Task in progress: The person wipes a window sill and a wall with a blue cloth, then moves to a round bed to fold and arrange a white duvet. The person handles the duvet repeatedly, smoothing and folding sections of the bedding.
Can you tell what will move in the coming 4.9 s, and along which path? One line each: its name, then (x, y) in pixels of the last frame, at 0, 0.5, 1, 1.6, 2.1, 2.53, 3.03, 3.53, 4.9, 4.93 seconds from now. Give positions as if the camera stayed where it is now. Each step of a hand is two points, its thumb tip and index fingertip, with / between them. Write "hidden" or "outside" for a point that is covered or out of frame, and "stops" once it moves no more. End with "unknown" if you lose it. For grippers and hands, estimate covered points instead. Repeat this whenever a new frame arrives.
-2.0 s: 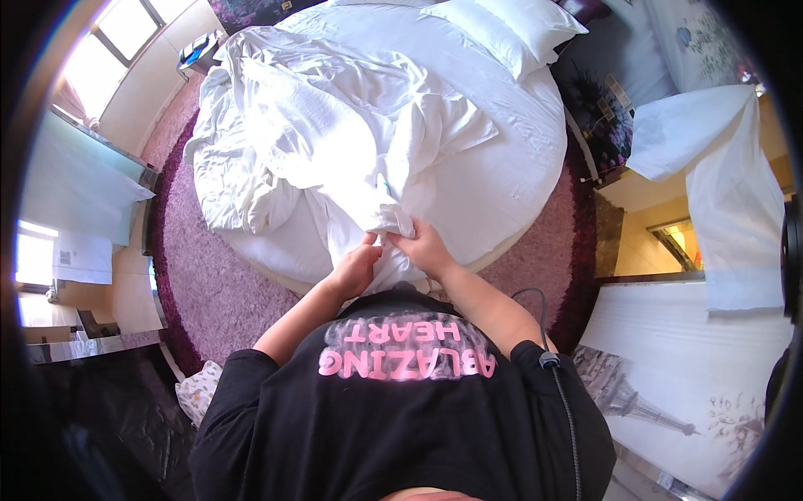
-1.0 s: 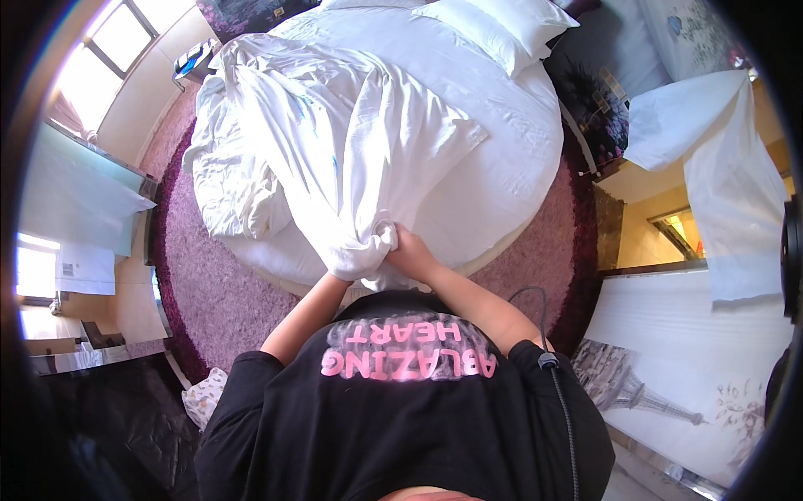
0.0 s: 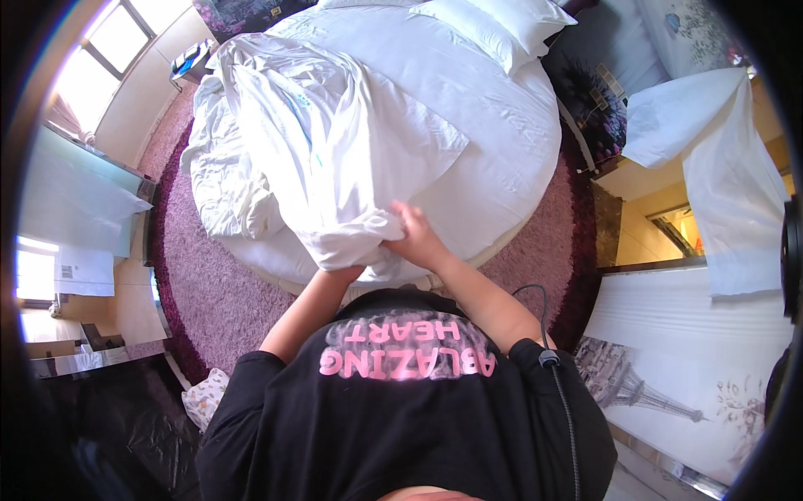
white duvet with cover: (321, 150) (312, 151) (306, 157) (306, 162) (303, 163) (293, 164) (304, 167) (300, 162) (289, 164) (289, 164)
left hand: (371, 229)/(379, 217) (359, 248)/(347, 215) unknown
right hand: (388, 231)/(396, 205) (358, 250)/(356, 238) (352, 256)/(338, 255) (372, 224)/(372, 218) (337, 293)/(350, 292) (346, 284)/(341, 296) (373, 229)/(377, 224) (329, 287)/(324, 287) (337, 276)/(339, 282) (338, 276)/(341, 283)

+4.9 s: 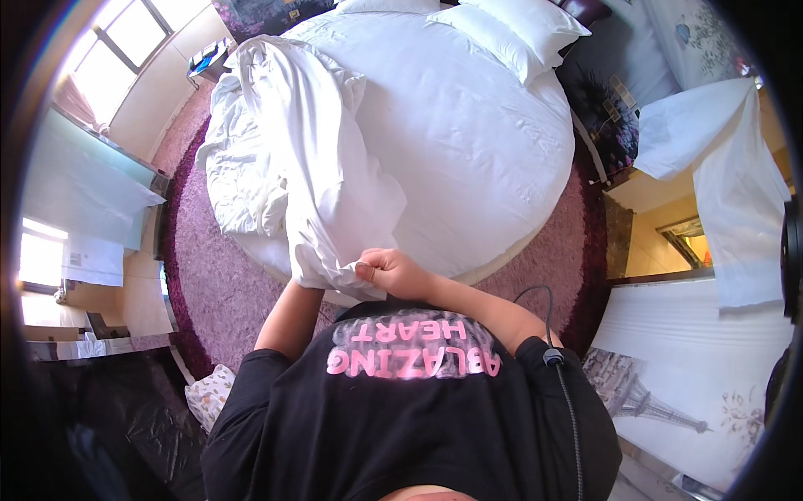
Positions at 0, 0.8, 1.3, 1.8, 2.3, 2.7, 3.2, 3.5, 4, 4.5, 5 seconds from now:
white duvet with cover: (314, 160) hidden hidden (349, 169) (348, 169) (348, 169) (347, 165) (345, 167) (343, 168) stops
right hand: (357, 273)/(359, 280) (421, 214)/(405, 228) (407, 227)/(405, 221) (464, 200)/(459, 194) (454, 239)/(457, 227) (415, 235)/(417, 235) (402, 251)/(392, 249) (424, 226)/(428, 219) (389, 267)/(399, 266) (407, 247)/(415, 241) (398, 244)/(401, 246)

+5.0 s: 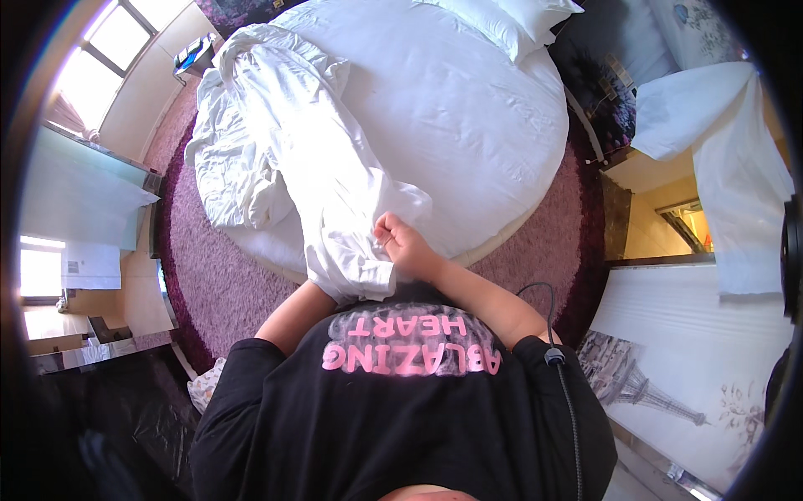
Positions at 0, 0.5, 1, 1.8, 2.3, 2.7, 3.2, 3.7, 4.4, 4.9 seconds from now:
white duvet with cover: (311, 160) (311, 153) (309, 160) (299, 175) (274, 177) (240, 172) (226, 176) (245, 162) (280, 133) (265, 128)
left hand: (377, 237)/(373, 215) (377, 211)/(374, 189) (379, 226)/(374, 204) (358, 254)/(351, 234) (293, 255)/(311, 222) (282, 234)/(287, 199) (258, 280)/(268, 265) (263, 220)/(265, 210) (290, 204)/(290, 199) (312, 185)/(310, 178)
right hand: (375, 233)/(379, 235) (381, 226)/(384, 224) (378, 232)/(389, 206) (367, 244)/(361, 237) (302, 246)/(295, 231) (283, 275)/(272, 252) (286, 261)/(281, 228) (285, 169)/(287, 141) (321, 160)/(314, 149) (317, 171)/(307, 164)

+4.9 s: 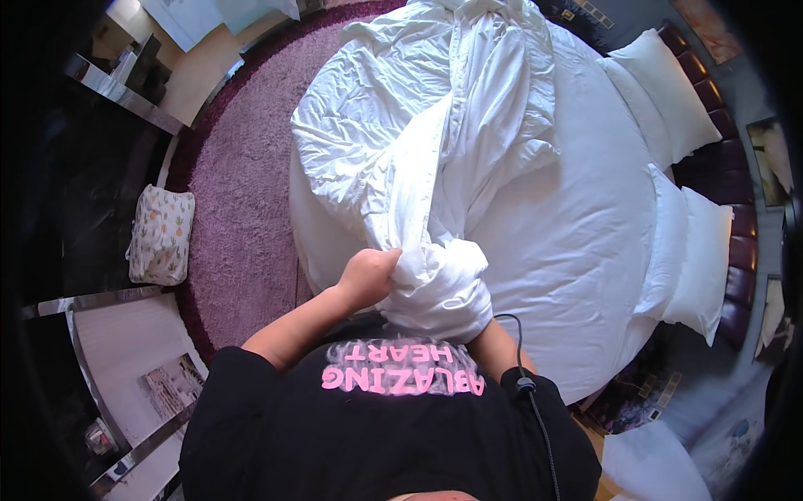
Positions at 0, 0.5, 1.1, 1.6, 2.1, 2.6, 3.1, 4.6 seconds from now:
white duvet with cover: (427, 153) (389, 209) (421, 295) (520, 415) (479, 385) (461, 336) (452, 366) (477, 437)
left hand: (391, 270)/(399, 260) (393, 342)/(401, 326) (409, 270)/(413, 266) (508, 450)/(520, 461) (452, 391)/(458, 381) (443, 298)/(462, 291) (445, 444)/(444, 425) (398, 456)/(411, 456)
right hand: (409, 285)/(411, 262) (401, 367)/(422, 348) (459, 463)/(489, 448) (493, 471)/(519, 452) (463, 463)/(496, 441) (463, 473)/(500, 452) (471, 473)/(516, 449) (471, 494)/(495, 474)

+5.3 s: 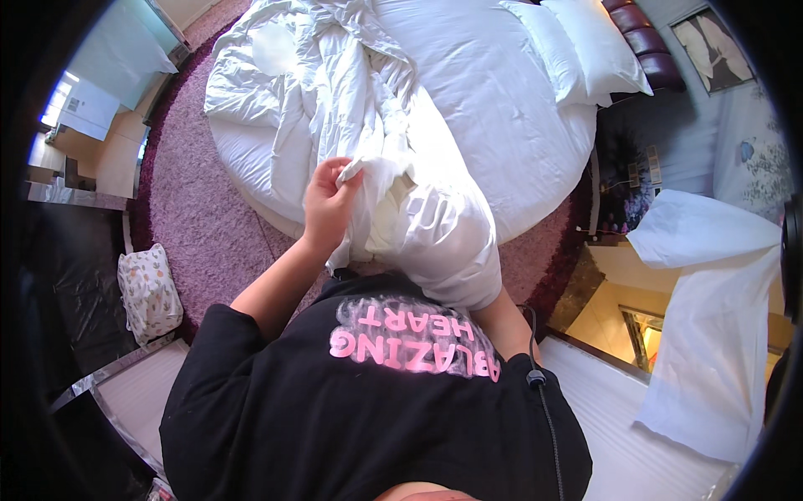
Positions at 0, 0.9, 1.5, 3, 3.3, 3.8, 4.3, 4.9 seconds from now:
white duvet with cover: (364, 135) (359, 141) (360, 138) (356, 132) (363, 133) (364, 145) (358, 120) (375, 116)
left hand: (364, 178)/(363, 170) (382, 200)/(388, 193) (388, 206)/(392, 201) (437, 258)/(416, 221) (409, 243)/(411, 234) (286, 227)/(290, 226) (395, 215)/(390, 192) (367, 197)/(367, 168)
right hand: (415, 243)/(422, 201) (408, 243)/(415, 196) (415, 241)/(423, 200) (403, 216)/(404, 189) (418, 210)/(418, 195) (525, 196)/(520, 195) (495, 150)/(490, 141) (462, 176)/(460, 164)

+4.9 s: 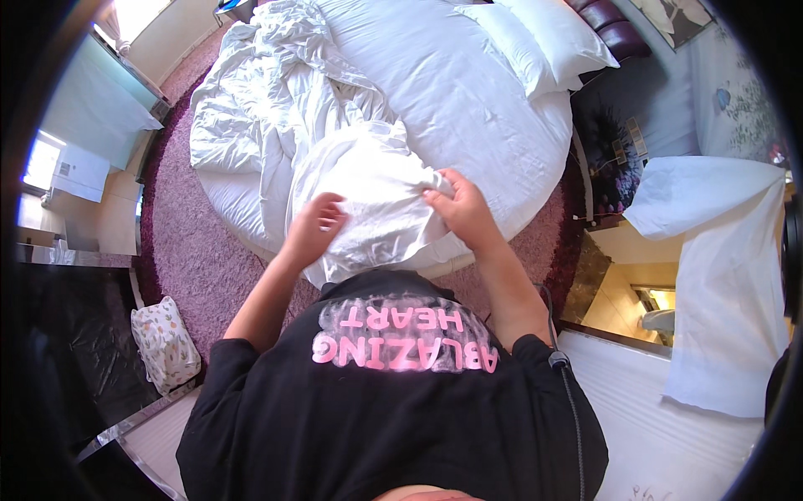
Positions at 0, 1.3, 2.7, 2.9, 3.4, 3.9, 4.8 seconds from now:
white duvet with cover: (336, 150) (312, 128) (527, 124) (498, 125) (487, 132) (584, 106) (535, 129)
left hand: (346, 227)/(343, 200) (404, 286)/(407, 252) (584, 226)/(582, 203) (581, 217)/(573, 197) (570, 213)/(562, 202) (646, 161)/(634, 151) (575, 203)/(566, 197)
right hand: (428, 192)/(426, 180) (349, 183)/(349, 165) (585, 111)/(575, 104) (566, 139)/(556, 140) (541, 155)/(532, 157) (613, 89)/(605, 88) (557, 200)/(545, 199)

